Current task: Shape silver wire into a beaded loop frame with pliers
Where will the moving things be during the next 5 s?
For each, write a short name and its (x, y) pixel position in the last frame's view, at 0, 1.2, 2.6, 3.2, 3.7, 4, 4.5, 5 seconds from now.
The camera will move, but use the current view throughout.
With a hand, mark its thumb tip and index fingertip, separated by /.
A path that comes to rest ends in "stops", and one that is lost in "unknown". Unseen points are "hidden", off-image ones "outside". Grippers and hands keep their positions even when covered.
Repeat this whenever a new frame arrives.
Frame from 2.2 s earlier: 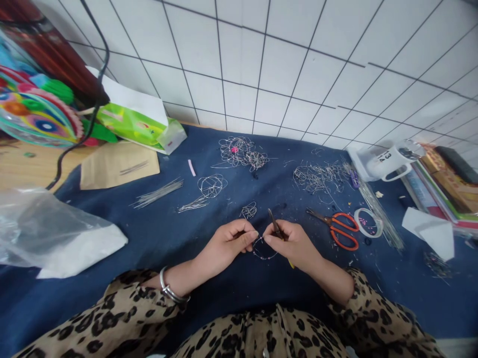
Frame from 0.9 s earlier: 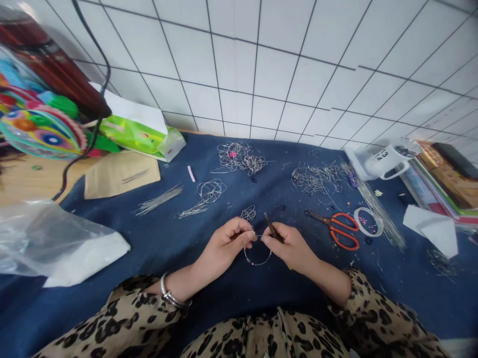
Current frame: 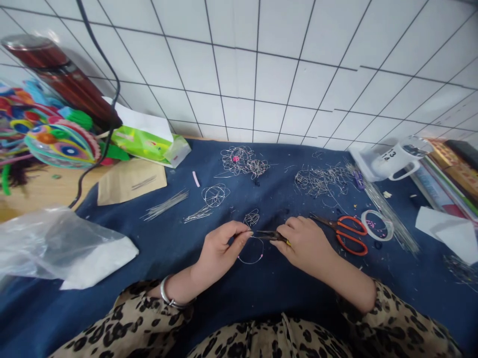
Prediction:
beaded silver wire loop: (251, 250) (251, 250) (252, 241) (253, 240) (254, 238) (254, 239) (254, 240) (255, 248)
left hand: (249, 234)/(250, 234) (249, 238)/(252, 239) (251, 234)/(258, 231) (252, 235)/(257, 234) (252, 235)/(256, 233) (252, 236)/(256, 235) (252, 236)/(255, 235) (256, 239)/(261, 239)
right hand: (275, 241)/(281, 237) (269, 246)/(279, 245) (275, 242)/(283, 242) (275, 242)/(283, 240) (277, 240)/(284, 239) (277, 240)/(285, 240) (275, 242)/(284, 241) (267, 244)/(268, 236)

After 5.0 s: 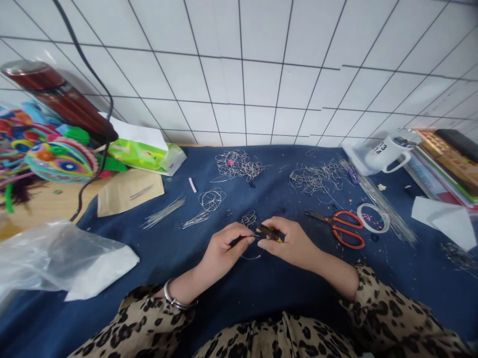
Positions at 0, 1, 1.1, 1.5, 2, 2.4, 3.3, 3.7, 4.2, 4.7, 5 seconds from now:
yellow-handled pliers: (270, 234) (276, 232) (276, 232) (274, 244) (265, 233) (267, 234) (266, 255) (274, 242) (271, 245) (269, 252) (271, 256)
beaded silver wire loop: (250, 248) (254, 251) (252, 252) (227, 218) (219, 210) (220, 213) (224, 219) (224, 219) (225, 219) (225, 226) (225, 226)
left hand: (251, 239)/(256, 238) (255, 244)/(260, 242) (255, 244)/(259, 246) (220, 209)/(223, 208) (209, 202)/(213, 202) (212, 205)/(216, 205) (218, 210)/(222, 211) (218, 210)/(221, 211) (219, 211)/(222, 211) (221, 216)/(225, 216) (220, 217)/(225, 216)
right hand: (261, 242)/(263, 235) (267, 237)/(271, 241) (266, 239)/(269, 243) (272, 232)/(262, 239) (259, 225)/(258, 239) (261, 226)/(259, 238) (263, 246)/(259, 258) (272, 238)/(269, 243) (269, 242)/(268, 250) (262, 248)/(265, 254) (265, 255)/(267, 260)

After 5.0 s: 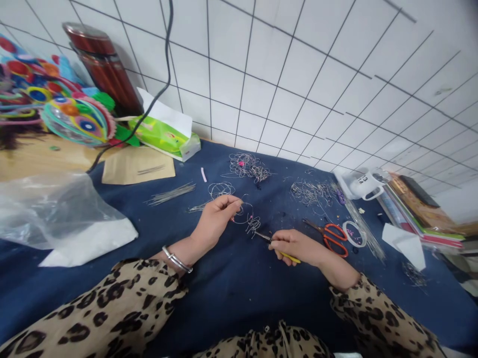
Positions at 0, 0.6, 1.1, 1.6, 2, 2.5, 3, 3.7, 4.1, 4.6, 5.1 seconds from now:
yellow-handled pliers: (277, 247) (282, 229) (276, 227) (275, 228) (278, 229) (278, 232) (287, 228) (277, 234) stops
beaded silver wire loop: (242, 213) (251, 223) (255, 228) (257, 230) (261, 233) (257, 235) (255, 236) (256, 240) (255, 240) (255, 239) (255, 243)
small bent silver wire piece: (253, 230) (262, 216) (258, 218) (259, 220) (260, 220) (260, 222) (260, 223) (259, 226) hidden hidden hidden
left hand: (241, 203)/(242, 205) (250, 212)/(252, 215) (256, 216)/(257, 220) (257, 217)/(257, 221) (260, 223)/(263, 222) (259, 223)/(261, 225) (258, 224)/(258, 228) (259, 227)/(259, 232) (260, 227)/(260, 232) (259, 226)/(259, 231) (260, 230)/(260, 236)
right hand: (273, 244)/(272, 251) (282, 235)/(281, 225) (280, 235)/(279, 226) (281, 238)/(279, 228) (282, 237)/(280, 229) (282, 239)/(279, 230) (286, 233)/(284, 225) (280, 241)/(279, 229) stops

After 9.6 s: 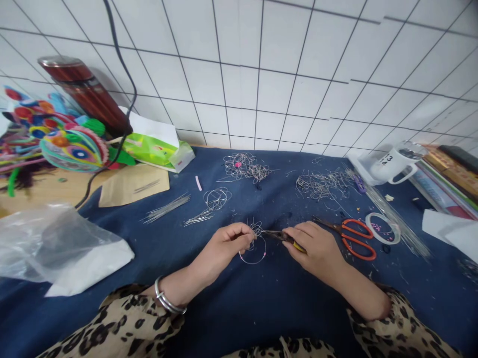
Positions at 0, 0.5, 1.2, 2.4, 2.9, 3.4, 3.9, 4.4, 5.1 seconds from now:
yellow-handled pliers: (284, 237) (283, 238) (282, 239) (281, 241) (277, 245) (279, 243) (278, 248) (279, 245) (283, 243)
beaded silver wire loop: (252, 249) (252, 247) (254, 251) (251, 248) (255, 255) (259, 267) (256, 258) (256, 265) (256, 262)
small bent silver wire piece: (257, 234) hidden hidden (250, 237) (250, 250) (253, 260) (250, 254) stops
left hand: (253, 236)/(255, 240) (256, 239)/(259, 238) (258, 241)/(257, 241) (251, 230)/(250, 230) (256, 238)/(255, 237) (261, 247)/(262, 247) (256, 238)/(254, 238) (259, 244)/(257, 243) (258, 242)/(257, 243)
right hand: (290, 242)/(284, 233) (289, 243)/(284, 236) (288, 244)/(282, 237) (276, 253)/(279, 239) (270, 258)/(274, 242) (272, 253)/(275, 237) (273, 259)/(275, 241) (274, 257)/(276, 240) (283, 253)/(281, 244)

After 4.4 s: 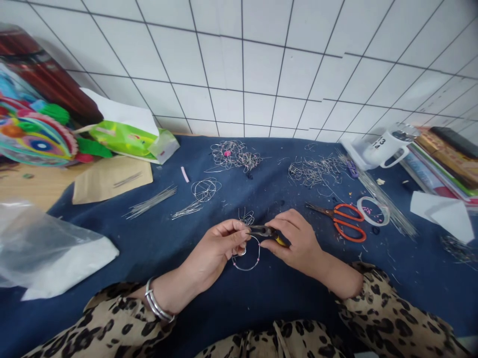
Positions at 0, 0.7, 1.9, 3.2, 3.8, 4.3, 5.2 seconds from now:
left hand: (249, 233)/(248, 232) (248, 231)/(247, 232) (249, 237)/(243, 236) (247, 230)/(252, 231) (245, 226)/(249, 231) (243, 224)/(247, 226) (244, 229)/(250, 227)
right hand: (265, 244)/(267, 228) (275, 240)/(272, 232) (276, 245)/(274, 241) (276, 246)/(273, 241) (277, 244)/(274, 238) (277, 240)/(275, 235) (275, 244)/(274, 240)

